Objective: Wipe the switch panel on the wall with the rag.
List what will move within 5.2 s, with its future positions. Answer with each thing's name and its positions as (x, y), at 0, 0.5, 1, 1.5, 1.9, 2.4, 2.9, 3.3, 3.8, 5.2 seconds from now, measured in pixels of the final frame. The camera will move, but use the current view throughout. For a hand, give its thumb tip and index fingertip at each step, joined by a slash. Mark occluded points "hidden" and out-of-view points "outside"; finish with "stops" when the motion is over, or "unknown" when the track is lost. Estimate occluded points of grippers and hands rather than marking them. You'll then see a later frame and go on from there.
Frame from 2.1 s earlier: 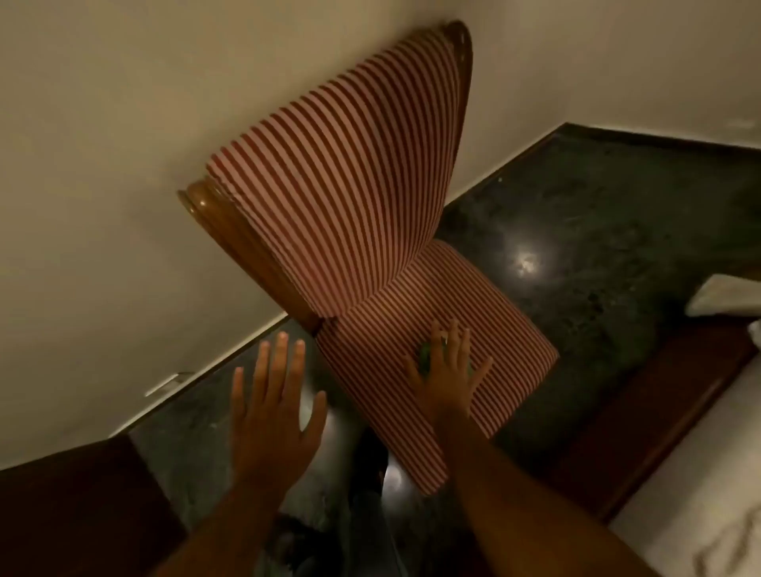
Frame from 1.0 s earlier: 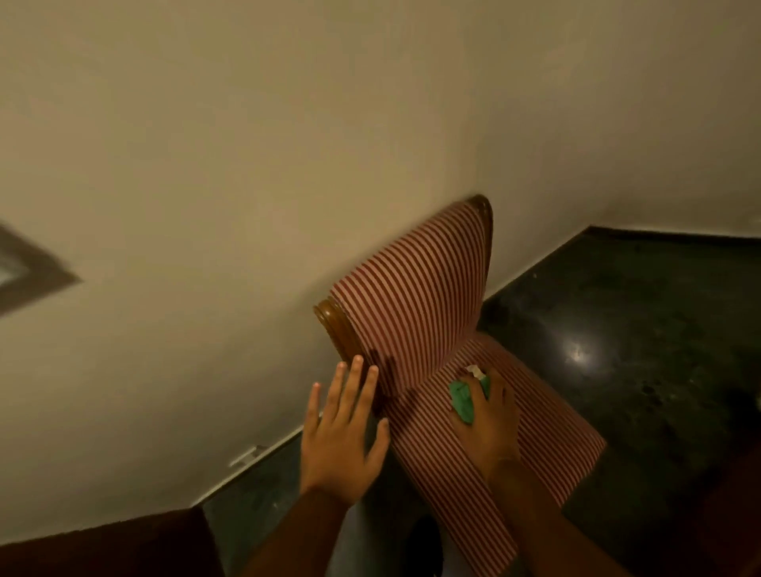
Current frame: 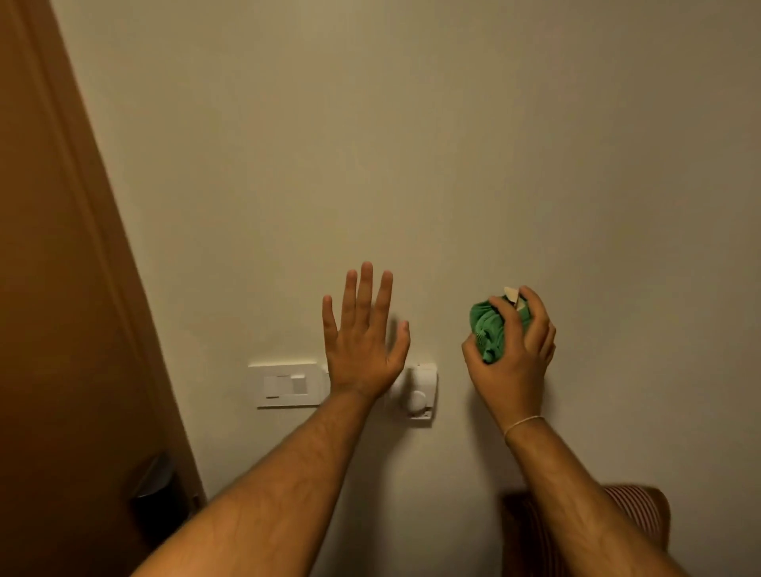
green rag: (497, 327) (380, 384) (338, 402) (345, 411) (331, 394) (336, 371) (324, 389) (344, 389) (340, 370) (344, 379)
left hand: (398, 320)/(376, 269) (302, 267)/(269, 223) (298, 271)/(275, 226) (298, 267)/(272, 226) (295, 267)/(271, 226) (296, 268)/(272, 226) (297, 267)/(273, 227) (297, 267)/(273, 226) (298, 270)/(275, 227) (301, 284)/(280, 244)
right hand: (473, 339)/(491, 302) (363, 407)/(379, 359) (320, 417)/(330, 373) (332, 425)/(334, 383) (313, 404)/(324, 364) (319, 381)/(335, 342) (308, 401)/(307, 362) (323, 393)/(340, 361) (324, 374)/(344, 342) (328, 386)/(352, 350)

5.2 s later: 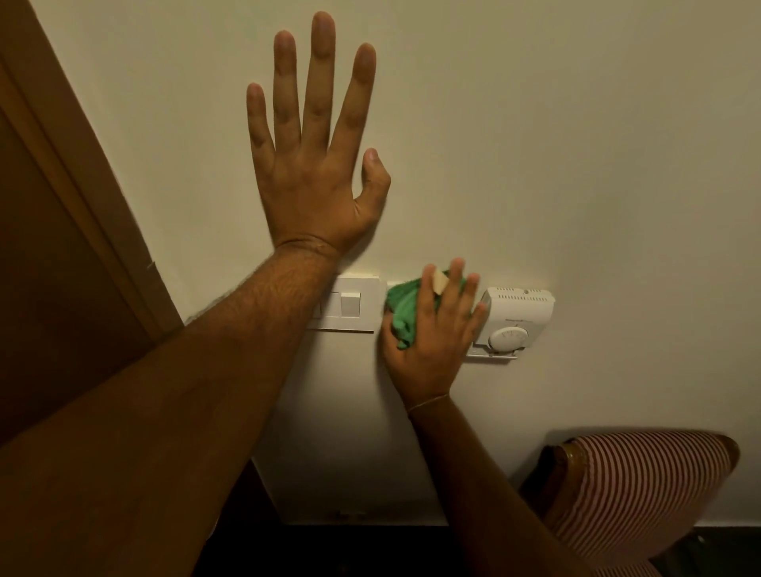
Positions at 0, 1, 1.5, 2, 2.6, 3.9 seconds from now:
green rag: (424, 307) (405, 345) (414, 312) (400, 307) (394, 329) (410, 293)
left hand: (366, 149)/(344, 51) (363, 144)/(335, 53) stops
right hand: (390, 311)/(439, 266) (362, 351)/(381, 310) (383, 313)/(422, 274) (367, 312)/(391, 267) (363, 334)/(375, 292) (364, 290)/(412, 246)

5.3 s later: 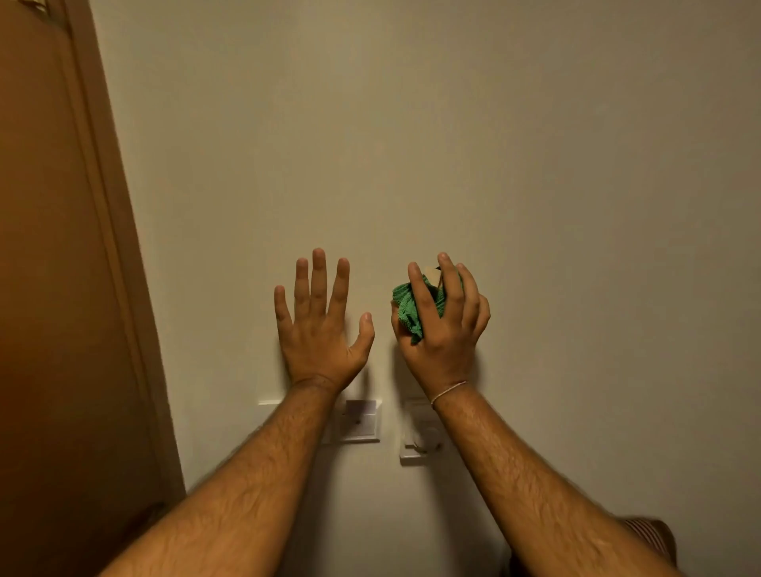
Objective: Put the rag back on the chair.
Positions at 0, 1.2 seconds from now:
green rag: (426, 303) outside
left hand: (361, 313)/(332, 256) outside
right hand: (405, 300)/(423, 261) outside

